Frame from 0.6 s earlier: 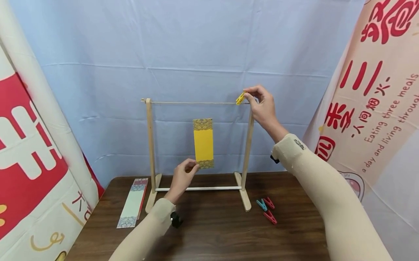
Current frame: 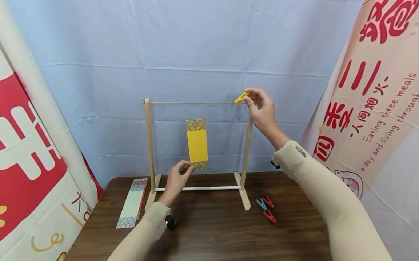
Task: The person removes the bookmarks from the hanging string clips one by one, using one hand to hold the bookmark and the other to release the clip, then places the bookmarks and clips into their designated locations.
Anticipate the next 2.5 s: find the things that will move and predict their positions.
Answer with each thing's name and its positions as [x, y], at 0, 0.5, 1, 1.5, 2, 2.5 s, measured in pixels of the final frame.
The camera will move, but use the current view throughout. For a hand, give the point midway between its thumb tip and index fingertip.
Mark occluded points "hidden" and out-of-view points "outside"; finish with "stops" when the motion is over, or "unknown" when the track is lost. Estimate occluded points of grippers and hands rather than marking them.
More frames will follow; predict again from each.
yellow bookmark with patterned ends: [198, 145] [192, 146] [188, 149] [181, 151] [176, 154] [173, 155]
yellow clothespin: [241, 98] [242, 105] [246, 114] [247, 125] [249, 135] [251, 145]
left hand: [199, 166] [194, 168] [189, 171] [183, 174] [177, 178] [173, 179]
right hand: [250, 94] [250, 102] [253, 111] [253, 122] [255, 135] [257, 145]

